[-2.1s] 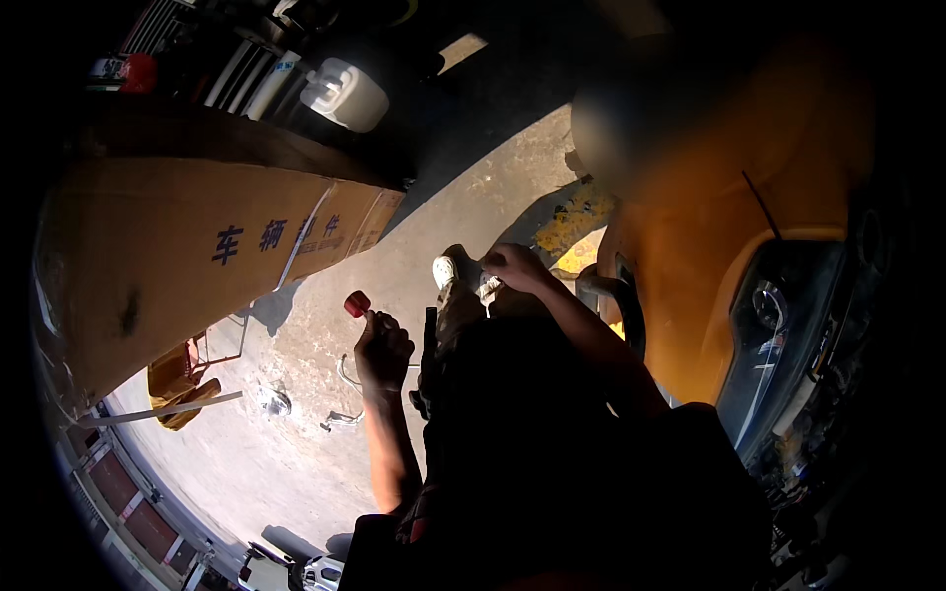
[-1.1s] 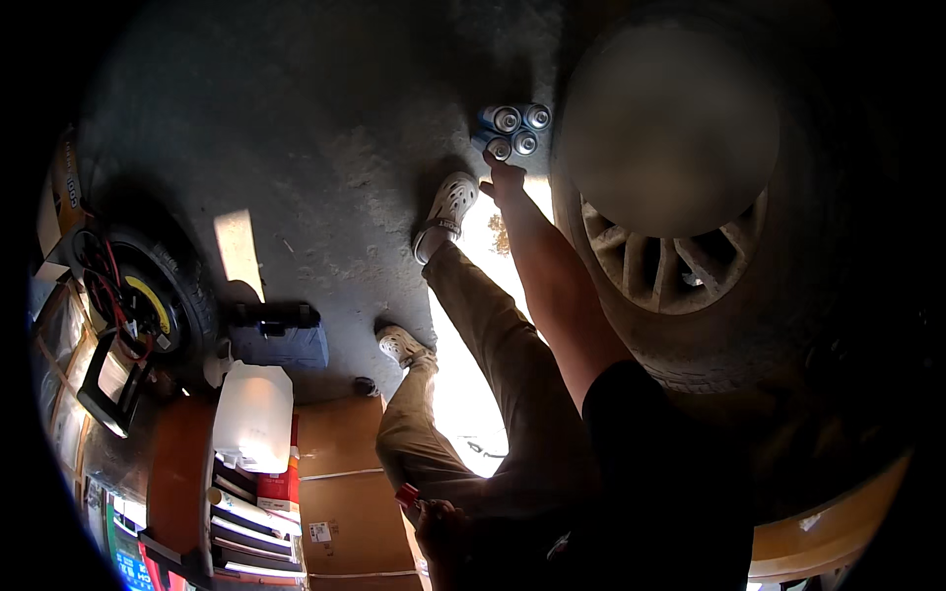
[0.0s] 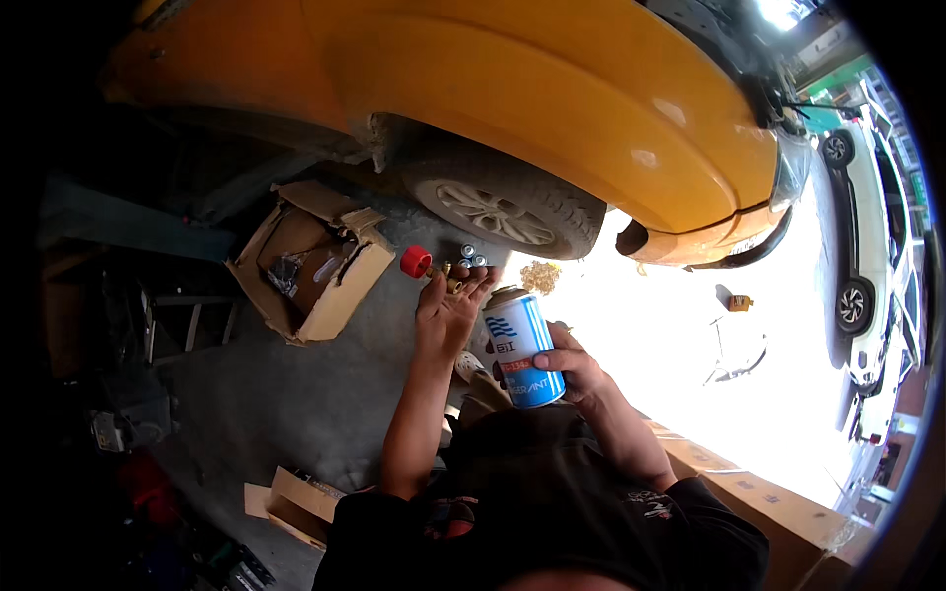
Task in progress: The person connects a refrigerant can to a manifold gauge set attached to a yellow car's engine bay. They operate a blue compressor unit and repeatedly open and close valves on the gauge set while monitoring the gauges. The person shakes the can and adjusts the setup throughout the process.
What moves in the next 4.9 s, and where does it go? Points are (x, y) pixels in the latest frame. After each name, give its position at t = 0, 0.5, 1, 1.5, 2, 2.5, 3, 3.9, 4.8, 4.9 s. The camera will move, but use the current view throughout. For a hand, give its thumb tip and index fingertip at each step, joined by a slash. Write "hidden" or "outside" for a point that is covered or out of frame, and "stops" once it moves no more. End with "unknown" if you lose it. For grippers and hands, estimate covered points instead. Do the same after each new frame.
brass can tap with red knob: (421, 264) (707, 286) (790, 290) (831, 295) (839, 232) (852, 213) (835, 175) (838, 97) (838, 86) (836, 90)
blue and white refrigerant can: (523, 349) (721, 356) (795, 351) (834, 334) (845, 273) (857, 250) (850, 209) (856, 121) (843, 98) (843, 103)
left hand: (433, 274)/(460, 275) (707, 309)/(709, 324) (787, 300)/(787, 312) (828, 303)/(828, 315) (836, 236)/(837, 247) (850, 218)/(851, 228) (836, 184)/(838, 190) (841, 103)/(840, 104) (838, 86)/(833, 89) (838, 92)/(832, 93)
right hand: (540, 361)/(504, 325) (697, 380)/(720, 334) (782, 372)/(792, 360) (833, 357)/(819, 344) (839, 290)/(848, 286) (853, 269)/(857, 258) (843, 233)/(849, 216) (855, 146)/(848, 122) (840, 112)/(835, 91) (844, 119)/(833, 99)

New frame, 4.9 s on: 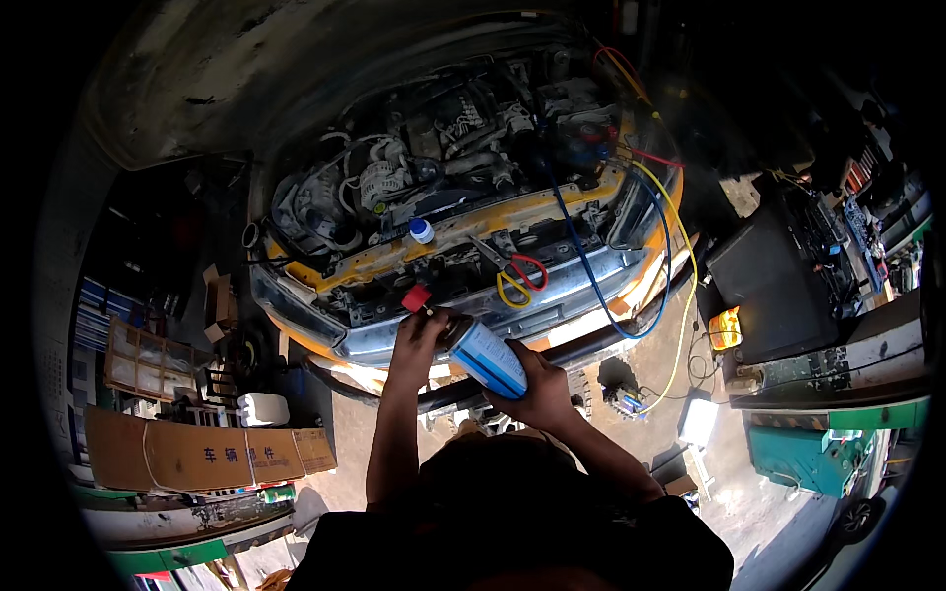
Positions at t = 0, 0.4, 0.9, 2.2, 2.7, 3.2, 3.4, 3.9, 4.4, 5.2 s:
brass can tap with red knob: (420, 301) (326, 312) (351, 368) (464, 335) (491, 325) (506, 321) (509, 325) (458, 318) (342, 283) (410, 269)
blue and white refrigerant can: (486, 358) (402, 380) (389, 425) (464, 390) (481, 376) (493, 358) (494, 361) (466, 384) (380, 317) (426, 281)
left hand: (440, 313)/(447, 314) (406, 346)/(423, 324) (415, 410)/(447, 371) (470, 406)/(484, 358) (508, 386)/(500, 350) (515, 381)/(497, 351) (516, 375)/(495, 351) (483, 394)/(494, 371) (420, 325)/(403, 303) (449, 292)/(416, 270)
right hand: (496, 397)/(507, 348) (446, 398)/(440, 386) (421, 381)/(421, 377) (472, 359)/(459, 364) (497, 343)/(489, 345) (509, 334)/(504, 340) (512, 331)/(506, 340) (481, 343)/(471, 350) (587, 400)/(576, 395) (633, 465)/(630, 462)

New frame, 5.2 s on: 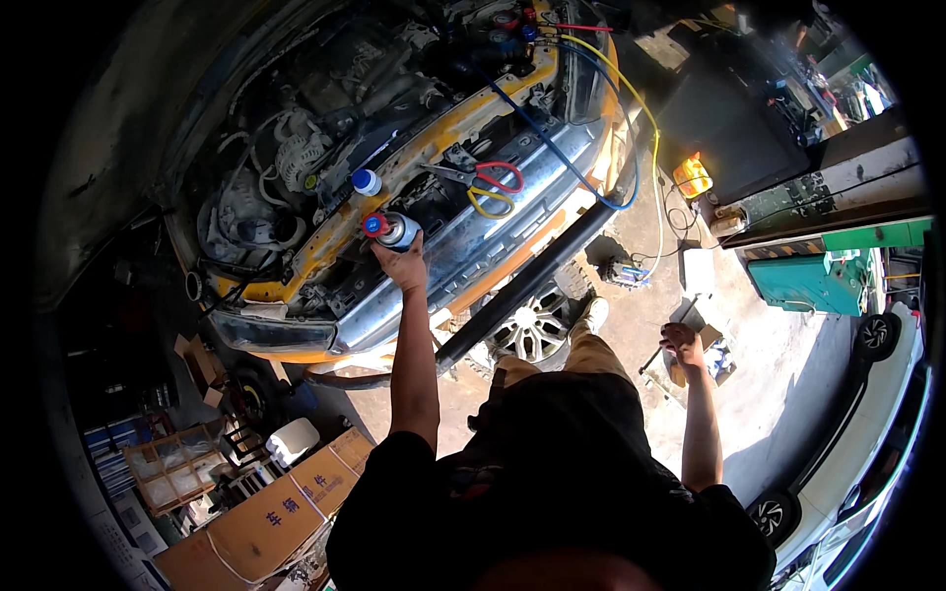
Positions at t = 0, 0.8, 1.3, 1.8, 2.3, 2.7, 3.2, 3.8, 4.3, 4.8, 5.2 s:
blue and white refrigerant can: (398, 232) (416, 224) stops
red manifold valve knob: (529, 15) (529, 15) (529, 15) (529, 15) (529, 15) (529, 15) (495, 28) (503, 41) (504, 26) stops
left hand: (423, 233)/(378, 227) (393, 261)/(362, 278) (611, 252)/(610, 252) (544, 327)/(545, 333) (629, 274)/(627, 278) (644, 115)/(644, 111) (566, 39)/(547, 34) (571, 47)/(556, 37) (565, 51)/(550, 35) stops
right hand: (671, 335)/(667, 332) (709, 347)/(704, 350) (752, 213)/(750, 191) (785, 261)/(784, 254) (739, 368)/(735, 371) (687, 93)/(684, 86) (495, 31)/(491, 29) (504, 45)/(495, 40) (511, 31)/(498, 25) stops

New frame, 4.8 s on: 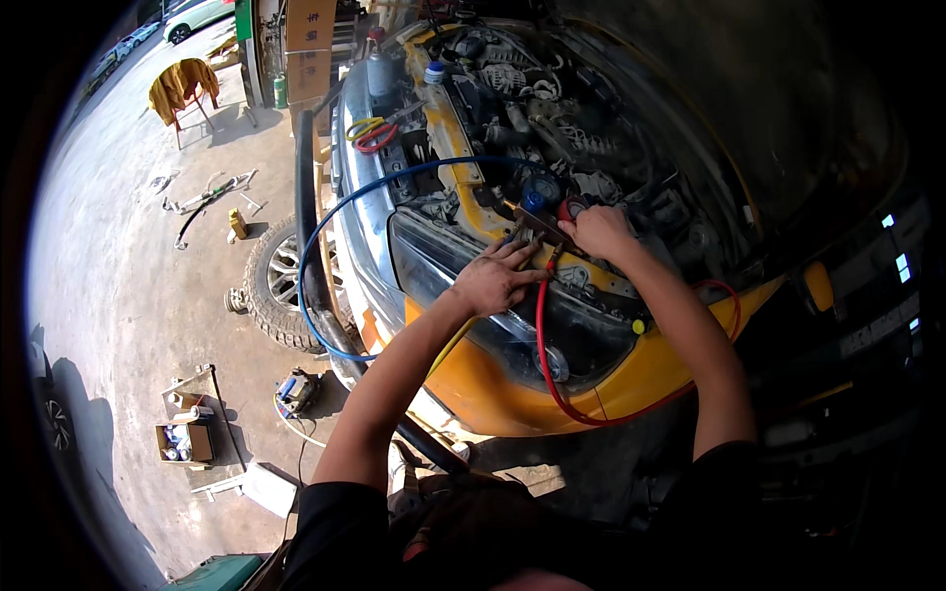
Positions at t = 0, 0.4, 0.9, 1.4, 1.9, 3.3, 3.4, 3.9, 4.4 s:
yellow charging hose: (439, 359) (439, 359) (439, 359) (439, 359) (439, 359) (425, 387) (399, 421) (446, 408) (446, 408)
left hand: (519, 295)/(552, 273) (517, 294)/(549, 272) (515, 293)/(549, 274) (514, 293)/(548, 273) (522, 296)/(551, 273) (415, 408)/(411, 403) (375, 457)/(369, 463) (291, 523)/(293, 523) (242, 427)/(246, 428)
right hand: (570, 236)/(585, 224) (562, 230)/(585, 227) (565, 236)/(584, 230) (563, 238)/(572, 227) (560, 225)/(578, 224) (594, 380)/(585, 384) (530, 440)/(530, 441) (303, 461)/(286, 448) (138, 346)/(135, 334)

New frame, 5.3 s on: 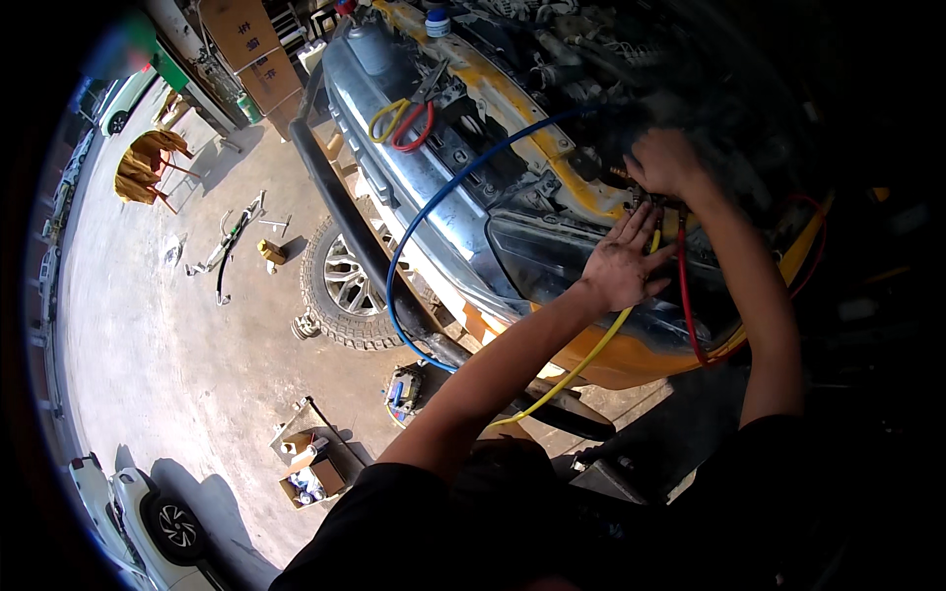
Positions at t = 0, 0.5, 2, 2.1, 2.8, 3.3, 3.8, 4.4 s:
yellow charging hose: (584, 362) (584, 362) (584, 362) (532, 423) (547, 384) (453, 336) (602, 357) (456, 336)
left hand: (665, 278)/(678, 241) (660, 269)/(672, 239) (408, 411)/(410, 420) (406, 411)/(409, 422) (400, 397)/(411, 398) (400, 394)/(408, 395) (406, 386)/(415, 386) (410, 388)/(419, 385)
right hand: (625, 155)/(642, 156) (626, 151)/(644, 163) (392, 393)/(400, 393) (392, 395)/(399, 395) (406, 390)/(407, 386) stops

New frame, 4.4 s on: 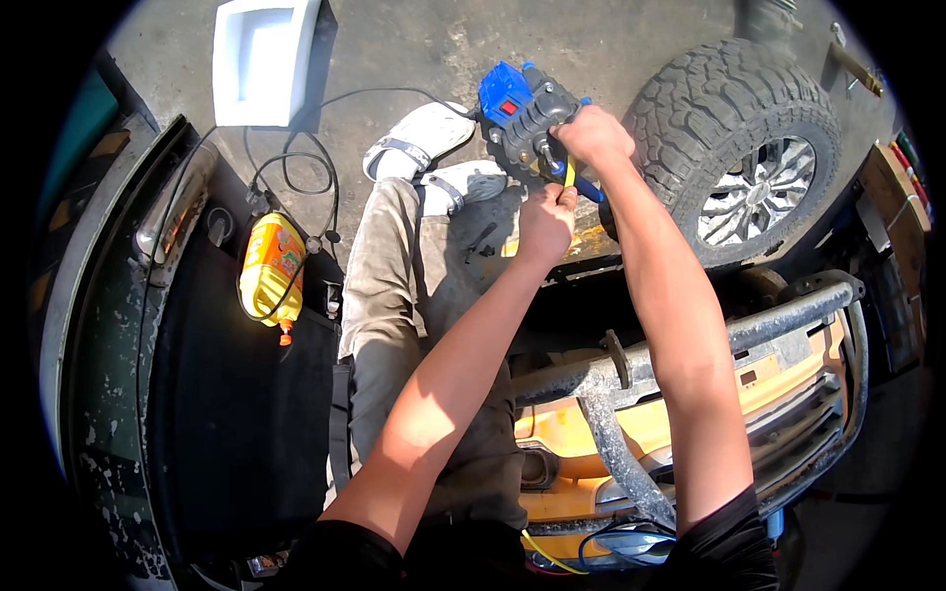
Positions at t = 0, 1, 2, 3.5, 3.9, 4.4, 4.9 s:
brass can tap with red knob: hidden hidden hidden (780, 513) (746, 570) outside outside
blue and white refrigerant can: hidden hidden hidden (769, 534) outside outside outside
yellow charging hose: (569, 173) (509, 261) (566, 172) (488, 550) outside outside outside
left hand: (569, 186)/(566, 204) (565, 189)/(560, 187) (560, 184)/(559, 188) (768, 514)/(783, 510) (743, 578)/(744, 572) outside outside
right hand: (569, 129)/(574, 131) (565, 125)/(581, 131) (573, 101)/(590, 121) (588, 512)/(583, 512) outside outside outside

